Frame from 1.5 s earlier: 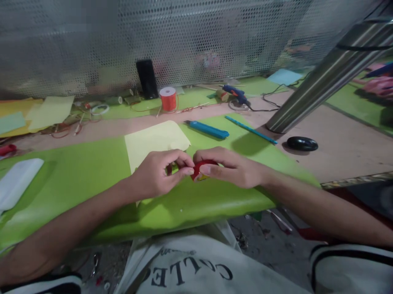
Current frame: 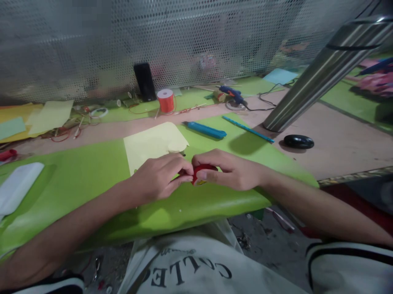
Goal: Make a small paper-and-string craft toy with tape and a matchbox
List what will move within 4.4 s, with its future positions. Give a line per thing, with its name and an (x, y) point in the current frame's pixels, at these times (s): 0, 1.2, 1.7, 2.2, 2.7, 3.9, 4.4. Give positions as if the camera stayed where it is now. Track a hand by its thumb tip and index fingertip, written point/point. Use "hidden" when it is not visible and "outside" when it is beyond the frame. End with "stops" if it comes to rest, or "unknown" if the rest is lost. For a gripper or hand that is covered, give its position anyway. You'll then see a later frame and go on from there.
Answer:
red tape roll: (204, 173) (205, 176) (202, 173) (201, 161) (199, 170) (255, 202) (224, 173)
left hand: (190, 177)/(188, 176) (193, 183)/(188, 180) (183, 175)/(183, 183) (188, 171)/(179, 175) (185, 179)/(179, 193) unknown
right hand: (194, 176)/(201, 182) (192, 180)/(201, 183) (202, 171)/(206, 178) (201, 175)/(204, 172) (205, 189)/(209, 186) (286, 225)/(268, 211) (233, 170)/(228, 177)

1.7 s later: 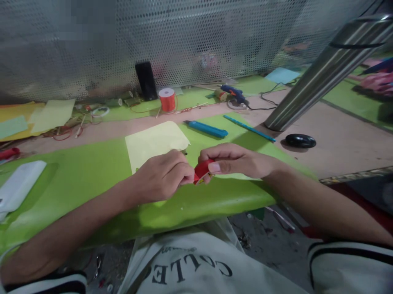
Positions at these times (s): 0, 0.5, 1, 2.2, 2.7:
red tape roll: (204, 171) (203, 159) (201, 168) (258, 200) (227, 170)
left hand: (186, 173)/(185, 181) (191, 169)/(182, 173) (188, 177)/(182, 190) unknown
right hand: (205, 168)/(208, 176) (204, 173)/(207, 170) (208, 187)/(212, 184) (289, 221)/(271, 209) (235, 168)/(230, 175)

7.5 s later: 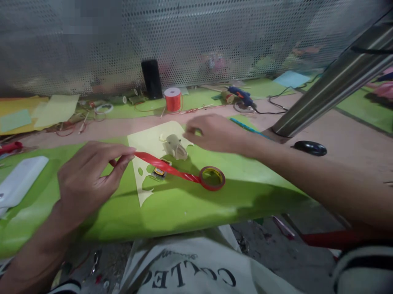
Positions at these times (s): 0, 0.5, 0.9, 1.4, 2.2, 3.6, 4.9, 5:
small paper craft toy: (176, 147) (176, 147) (176, 147) (176, 147) (178, 139) stops
small yellow paper oval: (165, 136) (165, 134) (166, 133) (164, 135) (167, 118) (176, 129) stops
left hand: (128, 157)/(137, 148) (128, 154)/(131, 155) (130, 155)/(132, 154) (129, 153)/(131, 153) (170, 142)/(167, 144) (156, 137)/(157, 136) (158, 132)/(159, 130) (161, 131)/(161, 129)
right hand: (187, 135)/(190, 138) (169, 136)/(171, 135) (172, 133)/(175, 129) (171, 135)/(173, 132) (177, 125)/(179, 122) (188, 131)/(181, 130) (181, 143)/(177, 122) (183, 143)/(175, 121)

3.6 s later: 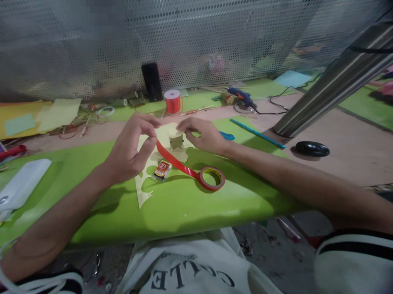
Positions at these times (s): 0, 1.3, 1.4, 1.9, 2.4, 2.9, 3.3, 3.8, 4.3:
red tape roll: (212, 179) (212, 178) (212, 178) (212, 178) (213, 171) (258, 150) (256, 119) (253, 123) (252, 126)
left hand: (155, 139)/(156, 138) (157, 135)/(158, 132) (159, 133)/(159, 132) (164, 131)/(164, 132) (156, 132)/(157, 128) (152, 284)/outside (166, 144)/(165, 143) (173, 139)/(172, 131) (173, 140)/(175, 135)
right hand: (187, 132)/(180, 132) (181, 145)/(176, 124) (183, 145)/(175, 123) (183, 143)/(180, 127) (210, 179)/(213, 181) (244, 165)/(246, 164) (250, 133)/(253, 131) (248, 135)/(253, 135) (246, 138)/(251, 138)

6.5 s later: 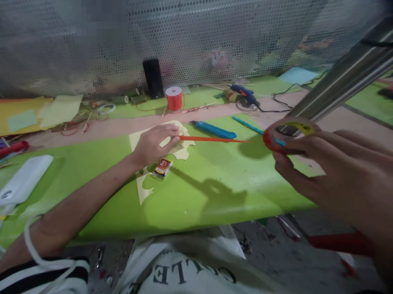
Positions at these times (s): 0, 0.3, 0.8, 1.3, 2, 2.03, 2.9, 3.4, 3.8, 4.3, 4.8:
red tape roll: (291, 136) (274, 125) (275, 166) (281, 141) (258, 128) (258, 128) (271, 168) (267, 155) (261, 151) (261, 141) (261, 139)
left hand: (178, 139)/(181, 135) (180, 139)/(182, 133) (178, 140)/(187, 133) (183, 136)/(187, 133) (182, 136)/(185, 131) (182, 135)/(185, 131) (179, 136)/(185, 129) (177, 141)/(185, 128) (179, 138)/(184, 128) (176, 139)/(177, 130) (177, 140)/(179, 131)

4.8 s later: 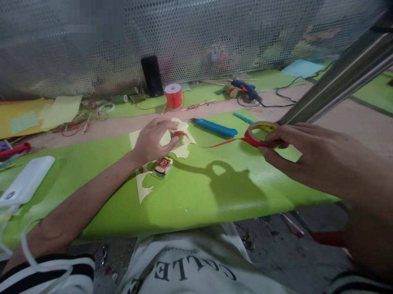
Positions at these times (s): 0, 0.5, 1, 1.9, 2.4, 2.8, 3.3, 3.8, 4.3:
red tape roll: (263, 136) (257, 121) (258, 87) (253, 148) (244, 92) (226, 92) (231, 112) (229, 118) (213, 132)
left hand: (177, 138)/(178, 129) (181, 141)/(180, 127) (176, 131)/(176, 131) (176, 129)/(179, 127) (179, 136)/(182, 128) (194, 170)/(212, 154) (173, 148)/(176, 138) (191, 160)/(182, 153) (202, 161)/(183, 150)
right hand: (264, 148)/(264, 145) (254, 134)/(258, 130) (241, 102)/(247, 108) (246, 167)/(245, 162) (225, 126)/(236, 122) (209, 116)/(219, 126) (221, 122)/(228, 130) (211, 127)/(223, 136) (193, 144)/(215, 149)

